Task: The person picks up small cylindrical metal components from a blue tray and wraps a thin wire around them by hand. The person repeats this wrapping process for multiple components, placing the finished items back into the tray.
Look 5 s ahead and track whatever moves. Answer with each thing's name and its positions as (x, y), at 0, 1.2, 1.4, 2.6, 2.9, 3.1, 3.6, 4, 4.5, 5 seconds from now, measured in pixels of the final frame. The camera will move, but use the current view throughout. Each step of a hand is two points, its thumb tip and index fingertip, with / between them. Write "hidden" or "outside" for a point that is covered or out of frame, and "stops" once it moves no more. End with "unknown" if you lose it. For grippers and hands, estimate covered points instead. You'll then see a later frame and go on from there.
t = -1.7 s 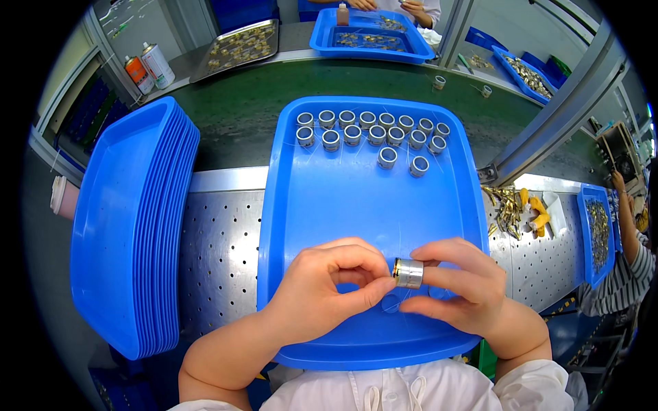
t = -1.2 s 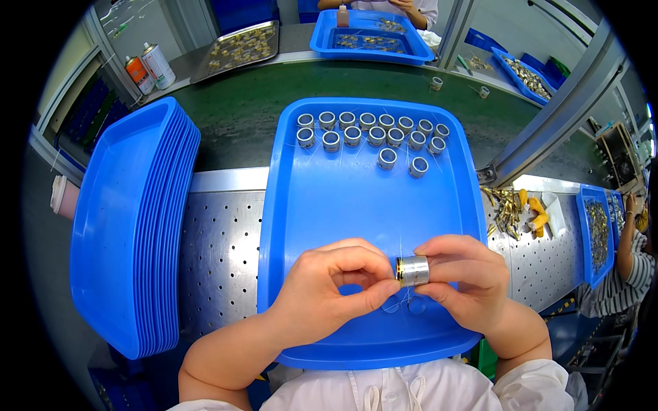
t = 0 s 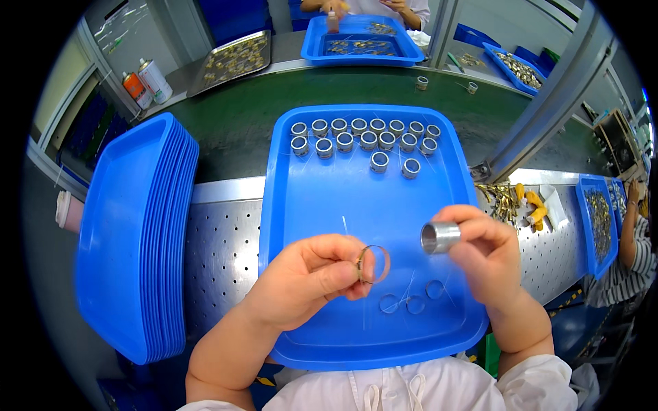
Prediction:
silver metal cylinder: (439, 237) (523, 274) (524, 274) (561, 242) hidden hidden hidden hidden hidden hidden
thin wire coil ring: (374, 264) (428, 254) (432, 253) (401, 284) stops
silver cylinder with wire coil: (422, 83) (422, 83) (422, 83) (422, 83) (422, 83) (422, 83) (422, 83) (422, 83) (378, 75) (295, 177)
left hand: (359, 266)/(363, 271) (415, 250)/(420, 266) (421, 258)/(423, 266) (372, 301)/(395, 276) (345, 305)/(360, 283) (327, 293)/(336, 280) (337, 293)/(339, 285) (348, 278)/(354, 268) (351, 289)/(356, 277) (350, 286)/(357, 272)
right hand: (444, 258)/(443, 242) (531, 281)/(524, 276) (532, 280)/(525, 276) (565, 246)/(567, 243) (576, 264)/(582, 258) (534, 310)/(538, 308) (551, 306)/(556, 304) (445, 122)/(442, 108) (384, 83)/(387, 80) (315, 177)/(309, 173)

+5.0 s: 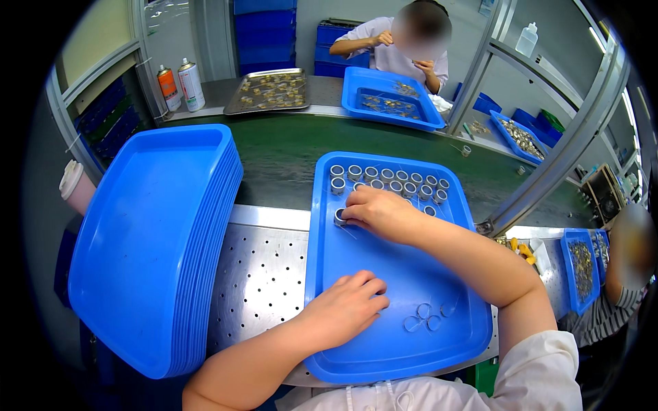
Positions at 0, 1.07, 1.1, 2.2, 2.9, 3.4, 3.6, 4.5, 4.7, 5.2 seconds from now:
silver cylinder with wire coil: (340, 217) (333, 203) stops
silver cylinder with wire coil: hidden (358, 217) (357, 213) (353, 205) stops
silver cylinder with wire coil: (429, 212) (429, 212) (429, 212) (374, 211) (372, 204) stops
silver cylinder with wire coil: (466, 151) (466, 151) (466, 151) (466, 151) (466, 151) (414, 136) (391, 199) (396, 203) stops
silver cylinder with wire coil: (547, 179) (547, 179) (547, 179) (547, 179) (547, 179) (547, 179) (547, 179) (547, 179) (547, 179) (503, 198)
left hand: (376, 317)/(384, 305) (375, 319)/(383, 305) (376, 318)/(384, 305) (375, 318)/(383, 306) (372, 321)/(381, 307) (375, 324)/(383, 310) (372, 322)/(381, 309) (353, 325)/(378, 307) (354, 323)/(385, 305) (349, 331)/(385, 313)
right hand: (353, 219)/(347, 215) (370, 222)/(370, 218) (367, 220)/(368, 217) (383, 218)/(380, 213) (462, 148)/(462, 145) (425, 144)/(422, 140) (400, 203)/(399, 200) (535, 213)/(532, 208) (519, 190)/(520, 183) (512, 178)/(512, 178)

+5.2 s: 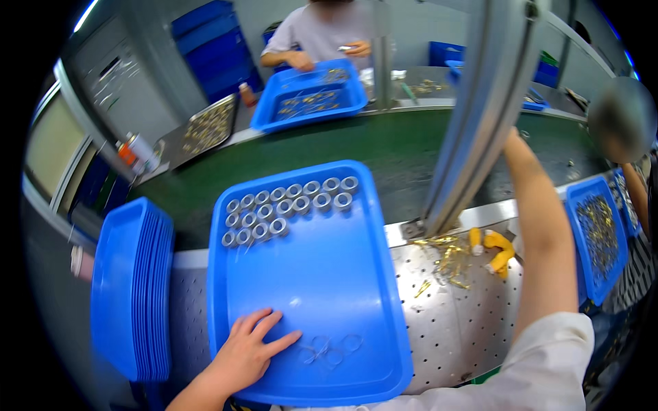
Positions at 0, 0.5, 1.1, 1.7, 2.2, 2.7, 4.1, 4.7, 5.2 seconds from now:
silver cylinder with wire coil: (427, 163) (324, 238) (293, 222) stops
silver cylinder with wire coil: (516, 124) (516, 124) (516, 124) (516, 124) (499, 123) (537, 213) (281, 238) stops
silver cylinder with wire coil: (524, 135) (524, 135) (524, 135) (513, 136) hidden hidden (325, 275) (310, 325) (306, 333)
left hand: (266, 353)/(298, 337) (269, 345)/(301, 332) (257, 355)/(289, 336) (256, 355)/(293, 338) (258, 353)/(293, 337) (266, 352)/(301, 336) (266, 326)/(270, 315) (282, 342)/(287, 337) (282, 348)/(278, 345)
right hand: (484, 134)/(484, 133) (339, 242)/(337, 236) (437, 274)/(425, 264) (511, 136)/(513, 133) (484, 127)/(485, 124) (524, 209)/(518, 202) (316, 294)/(312, 288) (303, 347)/(294, 336) (300, 353)/(292, 342)

